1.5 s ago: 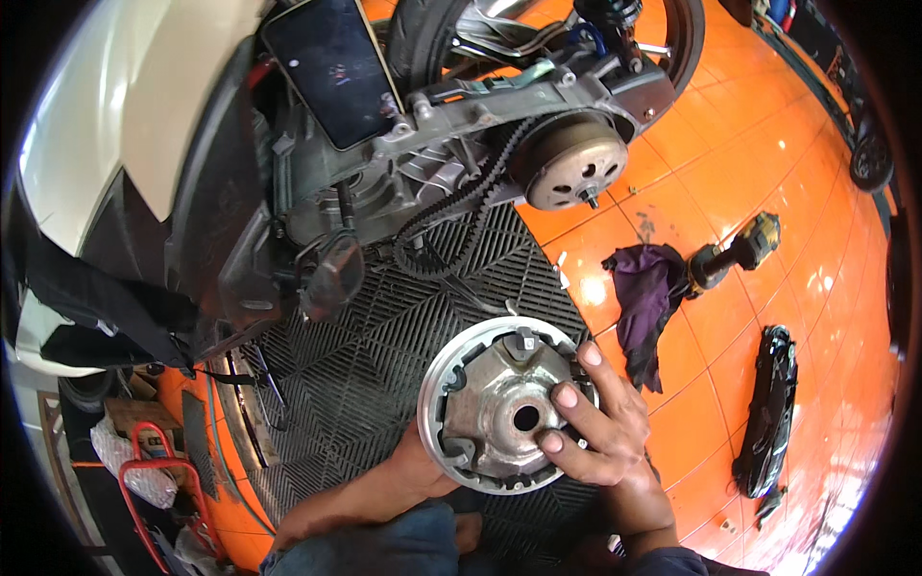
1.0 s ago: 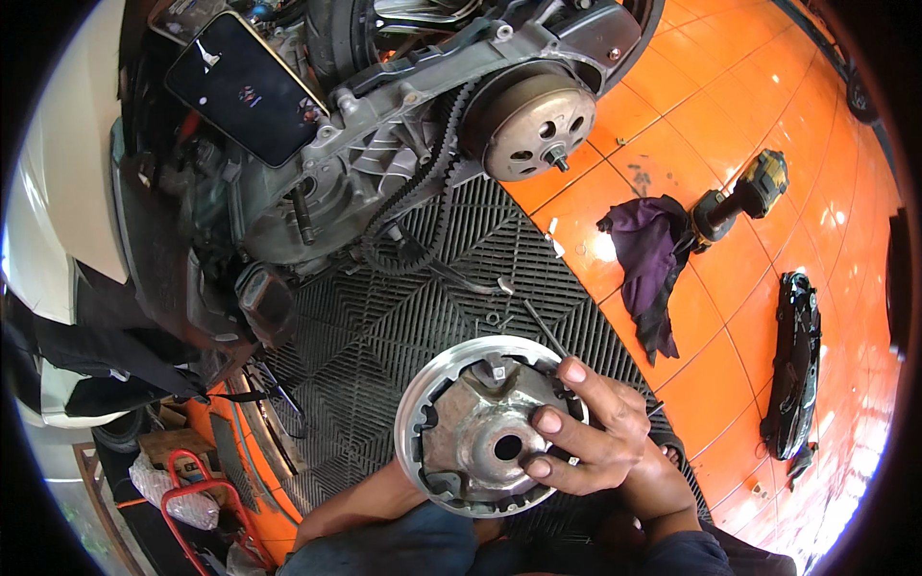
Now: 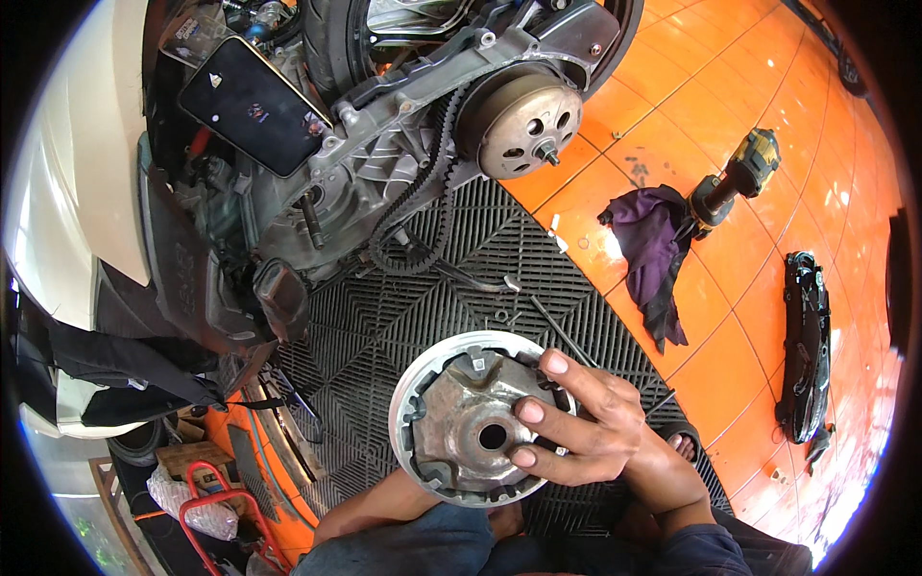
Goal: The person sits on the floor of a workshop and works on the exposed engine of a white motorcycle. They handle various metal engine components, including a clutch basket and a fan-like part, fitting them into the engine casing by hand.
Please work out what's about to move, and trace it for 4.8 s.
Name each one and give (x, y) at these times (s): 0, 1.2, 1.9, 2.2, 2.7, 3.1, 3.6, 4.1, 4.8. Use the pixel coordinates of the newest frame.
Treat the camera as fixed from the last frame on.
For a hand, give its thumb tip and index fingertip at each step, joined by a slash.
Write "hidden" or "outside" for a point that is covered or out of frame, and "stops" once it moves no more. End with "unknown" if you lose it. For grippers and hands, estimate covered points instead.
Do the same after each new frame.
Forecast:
round metal variator pulley (clutch basket): (481, 419) hidden hidden (482, 404) (490, 396) (469, 406) (471, 403) (473, 400) (395, 328)
right hand: (524, 435)/(511, 452) (409, 380)/(420, 372) (482, 385)/(478, 387) (513, 423)/(501, 429) (506, 424)/(494, 433) (491, 425)/(474, 438) (498, 419)/(480, 432) (496, 423)/(479, 427) (442, 336)/(402, 319)

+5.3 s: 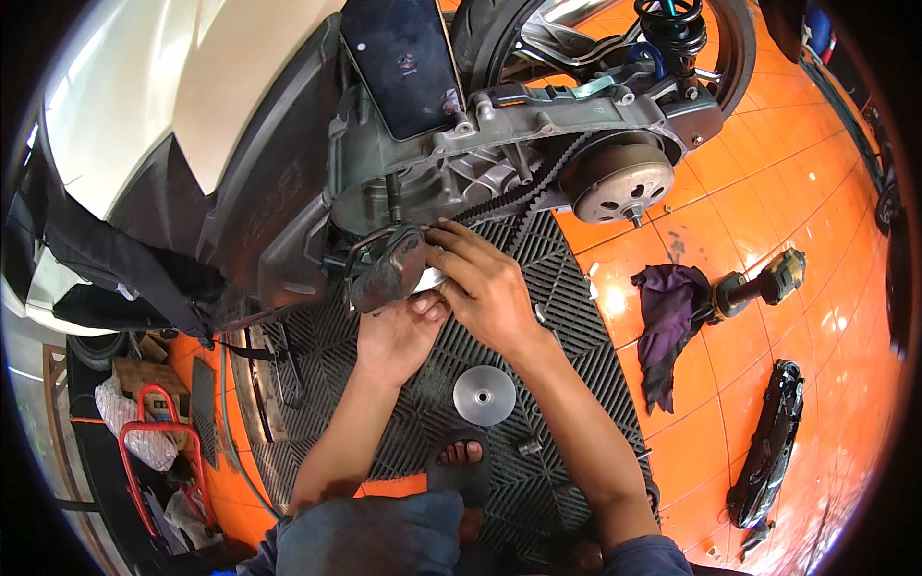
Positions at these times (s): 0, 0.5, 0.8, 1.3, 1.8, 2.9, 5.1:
round metal variator pulley (clutch basket): (425, 269) (397, 246) (393, 231) (387, 214) (400, 213) (401, 193) hidden
black toothed drive belt: (527, 196) (527, 196) (527, 196) (527, 196) (527, 196) (527, 196) (475, 180)
left hand: (383, 271)/(414, 256) (381, 268)/(403, 258) (365, 263)/(385, 244) (370, 245)/(392, 227) (373, 211)/(412, 203) (364, 182)/(438, 195) (418, 237)/(428, 232)
right hand: (437, 281)/(419, 243) (429, 258)/(419, 224) (417, 245)/(417, 212) (408, 221)/(416, 192) (432, 201)/(442, 175) (475, 368)/(472, 357) (468, 164)/(454, 197)

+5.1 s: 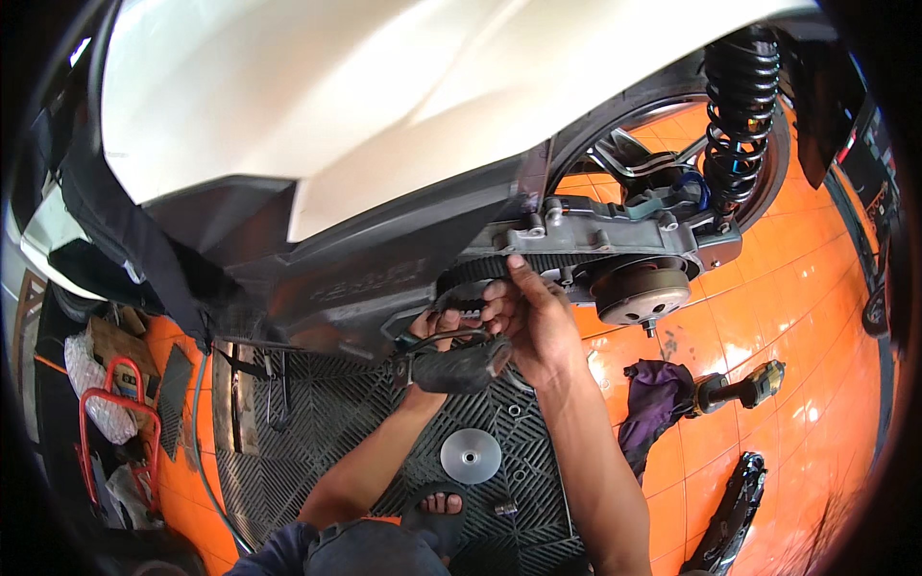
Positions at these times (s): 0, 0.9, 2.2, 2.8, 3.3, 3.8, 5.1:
black toothed drive belt: (516, 268) (537, 278) (527, 263) (525, 276) (518, 272) (518, 266) (513, 287)
left hand: (449, 309)/(454, 302) (405, 290)/(429, 281) (395, 267)/(447, 282) (395, 257)/(434, 277) (404, 263)/(433, 269) (408, 267)/(433, 273) (494, 497)/(503, 472)
right hand: (517, 255)/(495, 281) (466, 240)/(453, 285) (470, 237)/(468, 254) (450, 235)/(452, 263) (434, 237)/(446, 258) (458, 240)/(455, 262) (472, 475)/(451, 463)

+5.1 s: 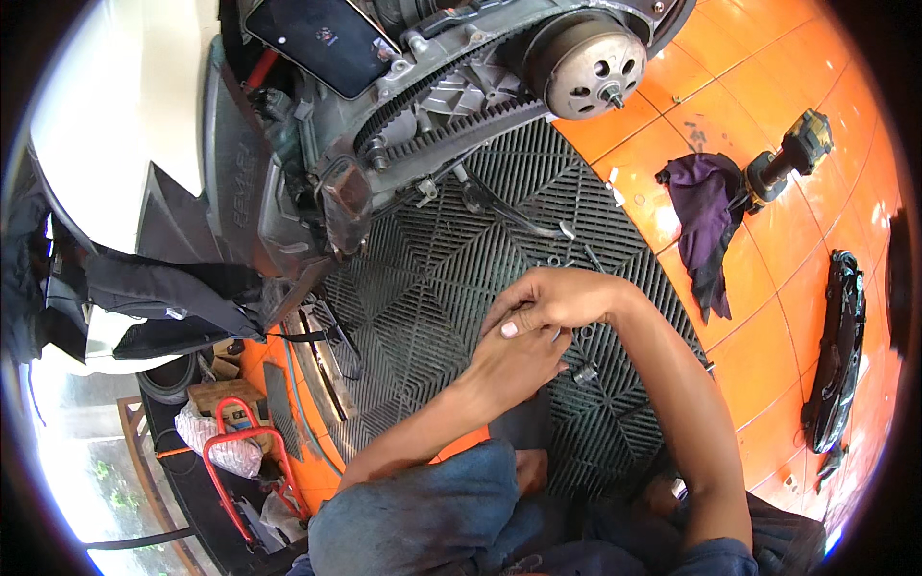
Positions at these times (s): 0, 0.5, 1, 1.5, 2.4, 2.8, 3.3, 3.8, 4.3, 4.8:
black toothed drive belt: (449, 130) (449, 130) (449, 130) (449, 130) (449, 130) (449, 130) (449, 130) (449, 130) (470, 120) (460, 127)
left hand: (561, 362)/(561, 330) (568, 374)/(569, 339) (562, 373)/(566, 329) (548, 373)/(555, 330) (537, 405)/(522, 381) (573, 374)/(566, 343) (615, 226)/(617, 224) (551, 163)/(529, 133) (482, 109)/(501, 85) (470, 103)/(489, 63)
right hand: (503, 338)/(489, 334) (535, 340)/(502, 319) (554, 316)/(523, 287) (547, 332)/(524, 312) (643, 185)/(638, 175) (652, 273)/(650, 259) (659, 220)/(655, 209) (581, 165)/(560, 148) (526, 115)/(524, 92) (507, 121)/(517, 107)

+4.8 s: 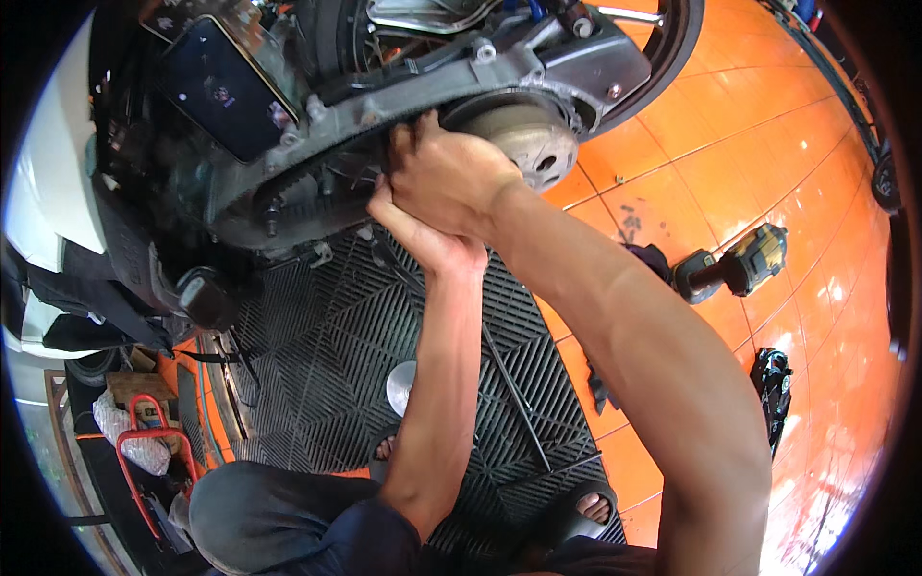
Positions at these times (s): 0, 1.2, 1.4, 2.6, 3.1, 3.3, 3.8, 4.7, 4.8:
black toothed drive belt: (353, 206) (345, 209) (345, 211) (345, 217) (351, 219) (337, 225) stops
silver finned fan-like pulley disc: (405, 389) (405, 389) (405, 389) (405, 389) (405, 389) (405, 389) (405, 389) (418, 436) (419, 452)
left hand: (372, 178)/(409, 129) (377, 159)/(416, 119) (374, 161)/(416, 115) (381, 163)/(420, 122) (376, 247)/(399, 220) (552, 433)/(574, 318) (408, 434)/(417, 387) (407, 457)/(427, 410) (401, 455)/(441, 424)
right hand: (414, 197)/(430, 180) (420, 183)/(428, 163) (415, 189)/(429, 172) (426, 181)/(442, 163) (445, 225)/(423, 201) (507, 295)/(495, 278) (518, 377)/(516, 370) (564, 294)/(571, 285) (562, 282)/(571, 275)

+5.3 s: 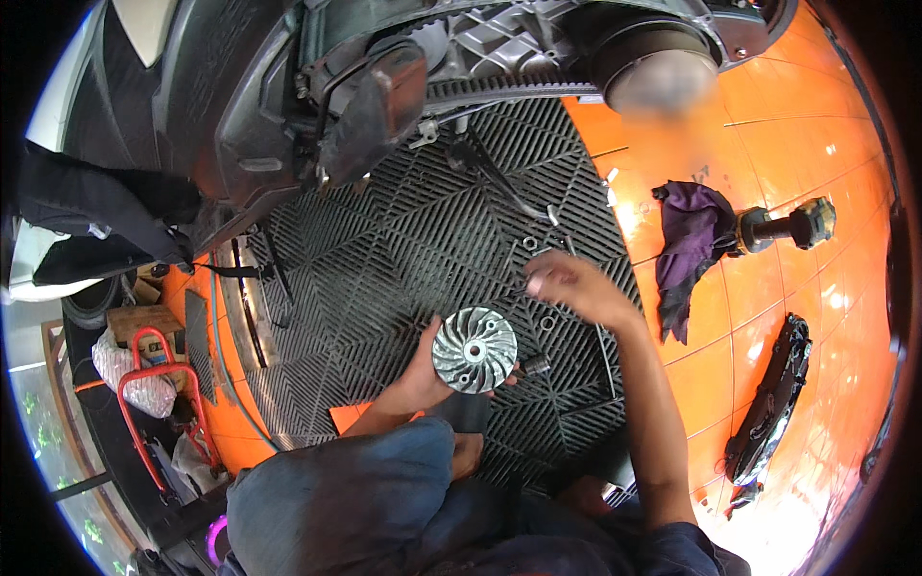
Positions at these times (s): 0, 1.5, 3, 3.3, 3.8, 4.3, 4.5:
silver finned fan-like pulley disc: (474, 350) (462, 308) (439, 186) (396, 89) (395, 92) (392, 95) hidden
small thin metal washer: (530, 281) (468, 310) hidden hidden hidden hidden hidden
left hand: (434, 308)/(506, 328) (398, 257)/(460, 293) (423, 269)/(374, 214) (420, 208)/(353, 157) (415, 153)/(361, 94) (405, 140)/(350, 96) (419, 143)/(349, 95)
right hand: (538, 287)/(536, 275) (489, 300)/(488, 300) (471, 198)/(483, 190) (435, 114)/(444, 101) (436, 109)/(447, 84) (430, 107)/(440, 78) (432, 103)/(443, 65)

